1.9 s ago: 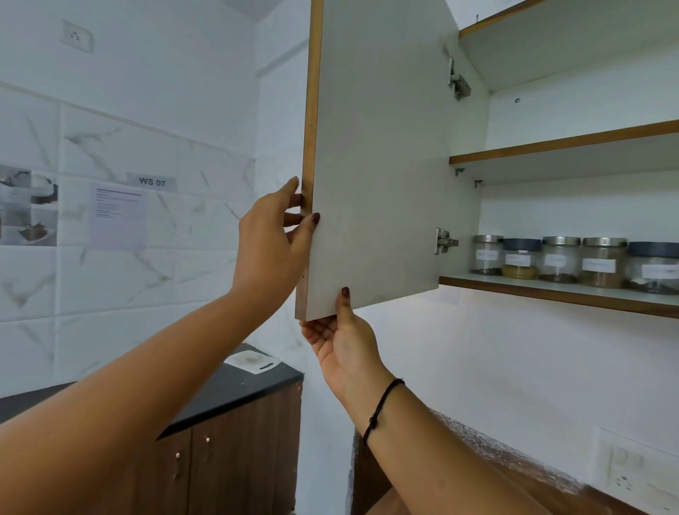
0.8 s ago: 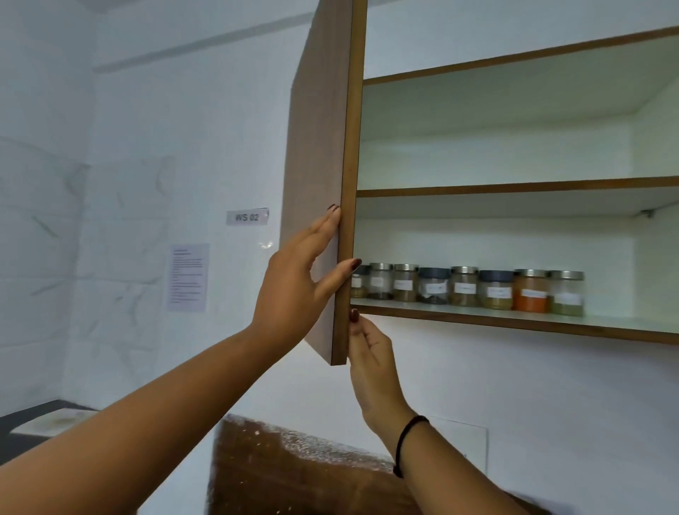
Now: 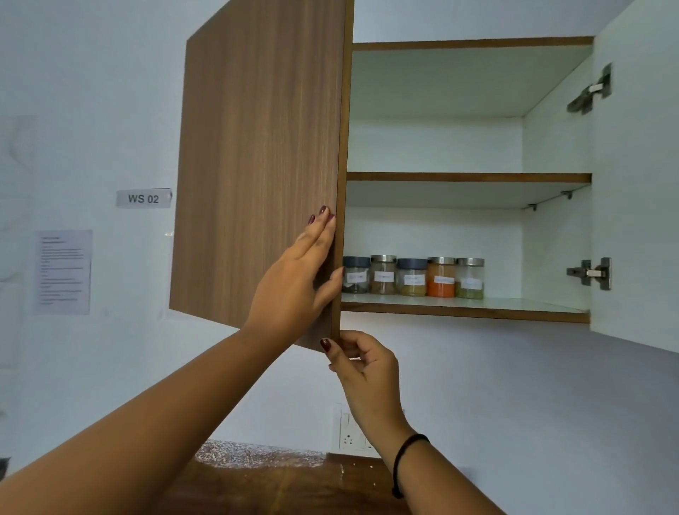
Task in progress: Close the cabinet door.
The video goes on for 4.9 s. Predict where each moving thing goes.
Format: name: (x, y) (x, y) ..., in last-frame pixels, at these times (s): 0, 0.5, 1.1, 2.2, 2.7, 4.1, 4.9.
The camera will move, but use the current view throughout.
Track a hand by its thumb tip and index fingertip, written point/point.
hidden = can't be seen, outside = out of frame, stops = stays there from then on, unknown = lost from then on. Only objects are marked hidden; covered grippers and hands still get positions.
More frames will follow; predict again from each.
wood-grain cabinet door, left-hinged: (261, 162) (278, 170) (285, 175) (282, 184) (285, 184) (300, 171) (300, 171)
left hand: (345, 267)/(332, 214) (372, 275)/(360, 227) (385, 280)/(374, 233) (385, 282)/(375, 241) (382, 285)/(373, 246) (442, 299)/(421, 266) outside
right hand: (325, 338)/(328, 333) (359, 334)/(361, 325) (374, 326)/(373, 326) (374, 323)/(374, 333) (373, 321)/(375, 333) (479, 313)/(470, 339) outside

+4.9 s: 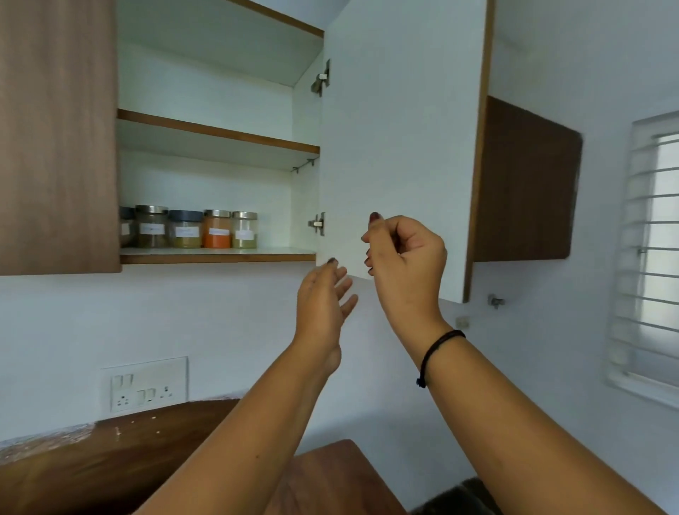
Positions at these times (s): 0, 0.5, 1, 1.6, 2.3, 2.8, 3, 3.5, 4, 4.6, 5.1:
wood-grain cabinet door with white mark: (399, 138) (399, 138) (393, 153) (356, 142) (312, 138) (285, 133) (274, 137) (254, 140) stops
left hand: (336, 264)/(339, 261) (427, 290)/(435, 294) (427, 283)/(442, 283) (370, 268)/(388, 270) (303, 285)/(320, 280) (230, 286)/(253, 287) (196, 282)/(222, 279) (145, 283)/(174, 278) (137, 285)/(157, 281) (111, 224)/(116, 188) (130, 229)/(131, 194)
right hand: (379, 217)/(369, 244) (448, 240)/(444, 222) (452, 249)/(472, 212) (375, 247)/(395, 203) (295, 249)/(313, 198) (225, 249)/(242, 198) (192, 250)/(206, 198) (145, 249)/(151, 206) (127, 254)/(128, 212) (124, 259)/(134, 223) (121, 272)/(154, 244)

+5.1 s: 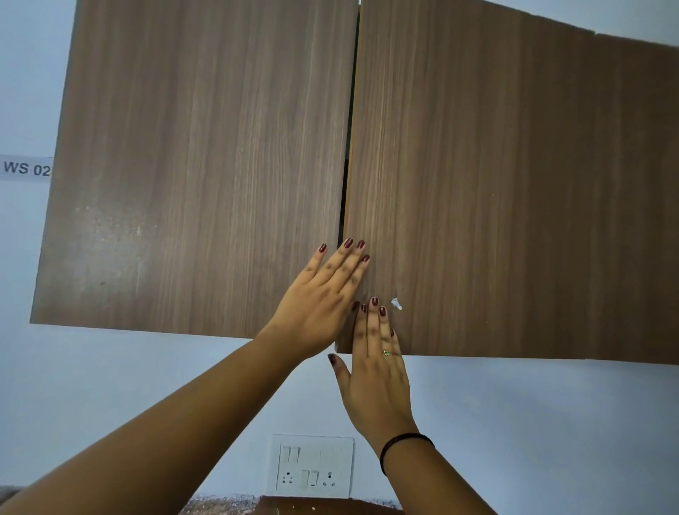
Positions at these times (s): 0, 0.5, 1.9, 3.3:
left hand: (355, 296)/(361, 252) (351, 302)/(349, 261) (344, 301)/(344, 263) (341, 325)/(331, 295)
right hand: (336, 347)/(368, 312) (329, 352)/(362, 315) (319, 353)/(358, 313) (333, 381)/(358, 329)

